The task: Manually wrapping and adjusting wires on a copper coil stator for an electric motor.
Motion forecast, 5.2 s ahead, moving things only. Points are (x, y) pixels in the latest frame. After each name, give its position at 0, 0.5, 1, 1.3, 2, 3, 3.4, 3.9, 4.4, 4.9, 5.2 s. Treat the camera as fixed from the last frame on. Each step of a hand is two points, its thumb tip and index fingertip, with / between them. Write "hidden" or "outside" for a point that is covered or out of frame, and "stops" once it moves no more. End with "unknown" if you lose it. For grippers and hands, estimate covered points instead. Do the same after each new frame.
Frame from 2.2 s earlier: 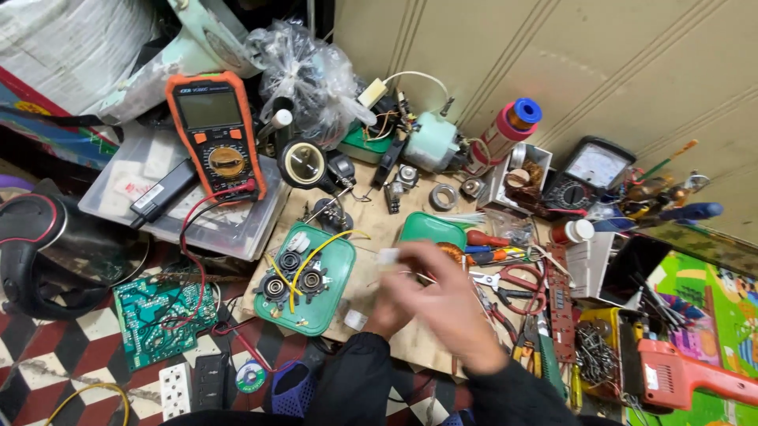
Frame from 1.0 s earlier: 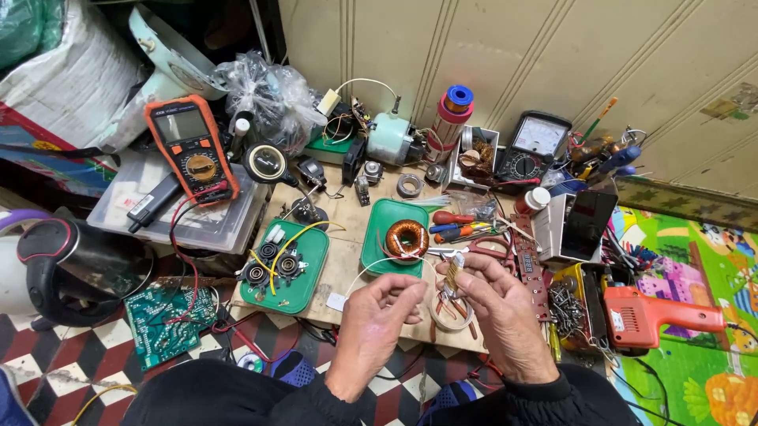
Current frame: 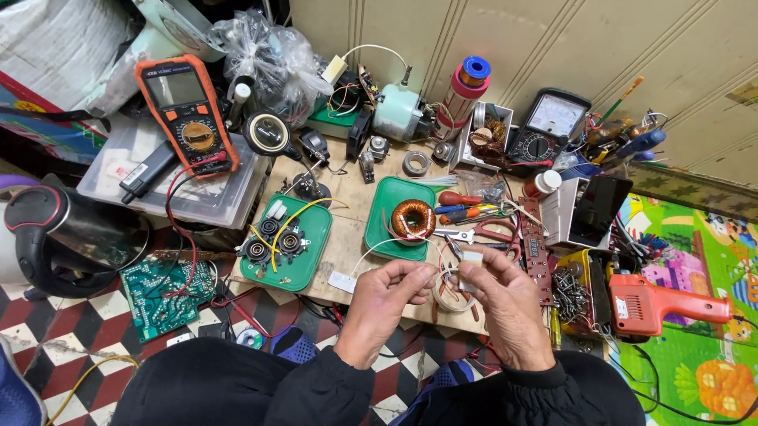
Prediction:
small white shuttle wound with copper wire: (470, 270) (456, 290) (468, 294) (463, 315) (489, 231) (496, 259) (503, 262) (511, 262) (505, 262) (502, 263) (490, 263)
left hand: (427, 274)/(434, 275) (423, 282)/(423, 285) (425, 278)/(424, 279) (418, 268)/(418, 270) (406, 250)/(408, 251) (398, 249)/(408, 185) (397, 246)/(422, 190) (419, 251)/(413, 199) (420, 248)/(405, 200) (392, 254)/(421, 204) (377, 247)/(423, 210)
right hand: (468, 270)/(464, 252) (449, 294)/(443, 280) (452, 289)/(458, 287) (456, 289)/(451, 277) (464, 226)/(463, 231) (476, 244)/(470, 246) (483, 247)/(477, 248) (491, 247)/(485, 246) (484, 250)/(478, 246) (481, 250)/(475, 247) (469, 251)/(462, 252)

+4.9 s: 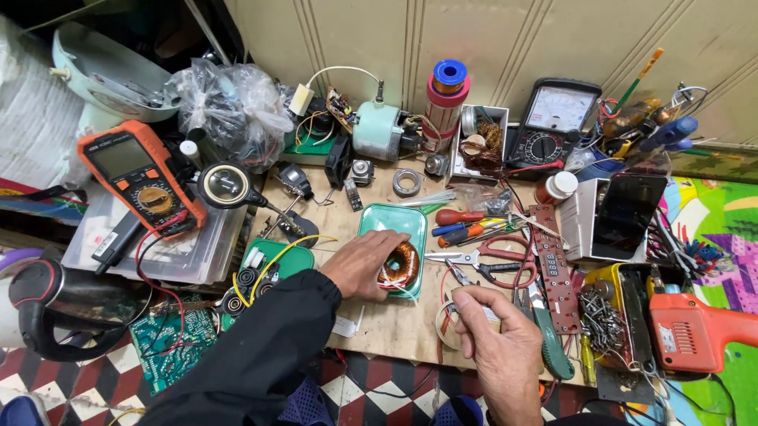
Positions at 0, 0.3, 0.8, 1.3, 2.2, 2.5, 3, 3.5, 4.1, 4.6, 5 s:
copper-wound ring stator coil: (399, 264) (392, 267) (384, 262) (390, 259) (382, 264) (382, 264) (382, 264) (382, 264) (388, 260) (394, 257) (394, 255)
small white shuttle wound with copper wire: (488, 315) (475, 313) (471, 310) (480, 313) hidden hidden (430, 281) hidden hidden hidden hidden
left hand: (380, 294)/(406, 235) (362, 288)/(407, 243) (358, 265)/(366, 222) (390, 289)/(380, 265) (402, 323)/(410, 323) (394, 317)/(403, 317) (390, 353)/(403, 361) (389, 340)/(379, 331) (394, 290)/(372, 231) (394, 287)/(377, 236) (386, 280)/(379, 238)
right hand: (461, 301)/(456, 295) (449, 300)/(443, 300) (448, 294)/(442, 289) (454, 298)/(449, 289) (432, 327)/(426, 326) (423, 336)/(418, 339) (403, 287)/(405, 288) (395, 267)/(396, 267) (396, 273)/(396, 273) (397, 272)/(397, 271) (394, 274)/(398, 267)

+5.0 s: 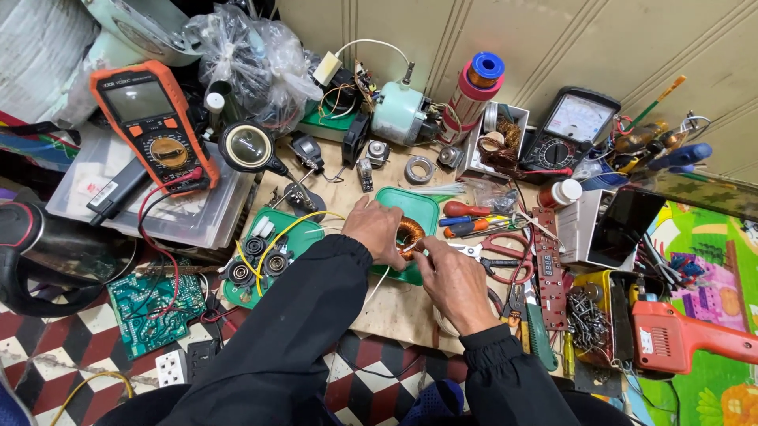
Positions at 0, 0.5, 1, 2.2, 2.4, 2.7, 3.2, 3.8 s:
small white shuttle wound with copper wire: hidden hidden hidden (486, 250) (487, 249) (496, 246) (513, 250) (505, 251)
left hand: (399, 262)/(393, 219) (393, 263)/(400, 216) (393, 267)/(403, 214) (329, 189)/(318, 177) (377, 279)/(390, 282) (434, 343)/(437, 347) (432, 285)/(423, 260) (412, 262)/(400, 245)
right hand: (417, 254)/(419, 248) (426, 243)/(426, 251) (434, 244)/(432, 252) (465, 240)/(458, 249) (468, 240)/(464, 246) (480, 240)/(476, 243) (494, 241)/(488, 247) (486, 245)/(480, 254)

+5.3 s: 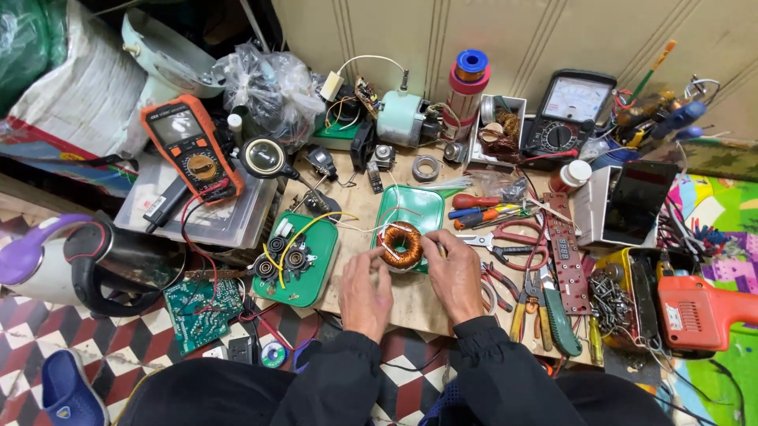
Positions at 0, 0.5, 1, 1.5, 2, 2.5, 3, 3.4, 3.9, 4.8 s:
small white shuttle wound with copper wire: hidden hidden (421, 255) (423, 252) (426, 250) (425, 251) (430, 244) (432, 251) (427, 263) (442, 291)
left hand: (382, 267)/(383, 248) (394, 285)/(389, 274) (405, 274)/(393, 240) (406, 273)/(399, 247) (407, 270)/(395, 246) (410, 266)/(395, 257) (411, 261)/(397, 254) (412, 263)/(399, 252) (410, 258)/(396, 247) (395, 245)/(389, 243)
right hand: (425, 242)/(421, 243) (418, 259)/(419, 253) (416, 263)/(419, 253) (412, 263)/(417, 248) (416, 258)/(419, 245) (420, 263)/(418, 244) (425, 250)/(422, 237) (431, 242)/(430, 231) (430, 254)/(428, 248) (428, 255)/(426, 242)

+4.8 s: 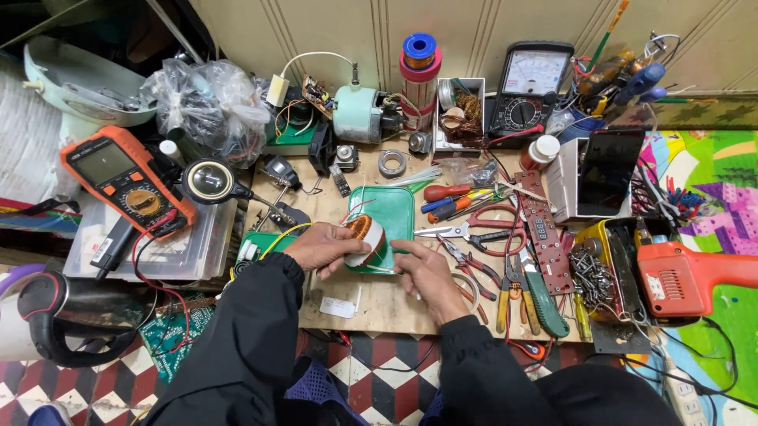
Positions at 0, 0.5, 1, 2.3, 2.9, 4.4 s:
copper-wound ring stator coil: (364, 240) (368, 243) (372, 245) (372, 255) stops
small white shuttle wound with copper wire: (416, 291) hidden hidden hidden (425, 322) (368, 256)
left hand: (362, 251)/(357, 248) (360, 246)/(358, 251) (373, 253)/(363, 248) (376, 304)/(371, 290) (389, 289)/(399, 287) (392, 299)/(404, 292)
right hand: (397, 257)/(394, 242) (376, 261)/(375, 254) (394, 260)/(390, 260) (400, 297)/(393, 299) (412, 278)/(400, 297) (368, 260)/(363, 247)

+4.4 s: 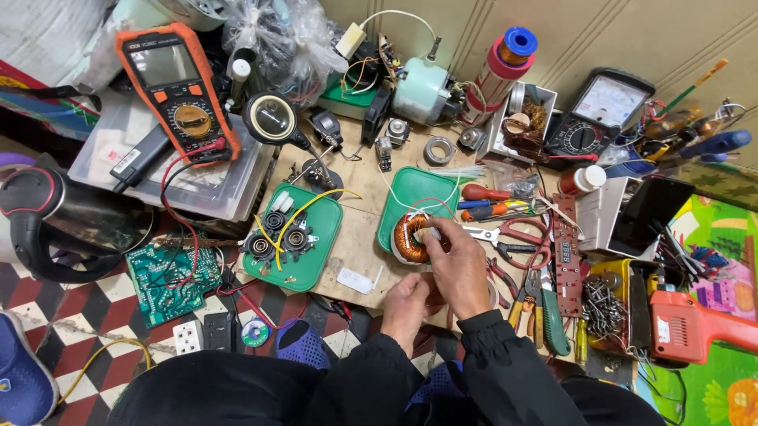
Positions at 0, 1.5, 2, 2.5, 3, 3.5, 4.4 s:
small white shuttle wound with copper wire: (426, 234) (482, 204) (470, 293) (476, 285) (479, 287) hidden hidden
left hand: (429, 282)/(442, 278) (432, 283)/(437, 283) (437, 282)/(440, 280) (430, 293)/(432, 292) (433, 306)/(435, 310) (436, 310)/(439, 312) (422, 279)/(422, 276)
right hand: (426, 238)/(423, 225) (495, 205)/(504, 188) (478, 285)/(480, 268) (484, 282)/(486, 267) (490, 281)/(491, 266) (448, 277)/(434, 275) (435, 284)/(438, 288)

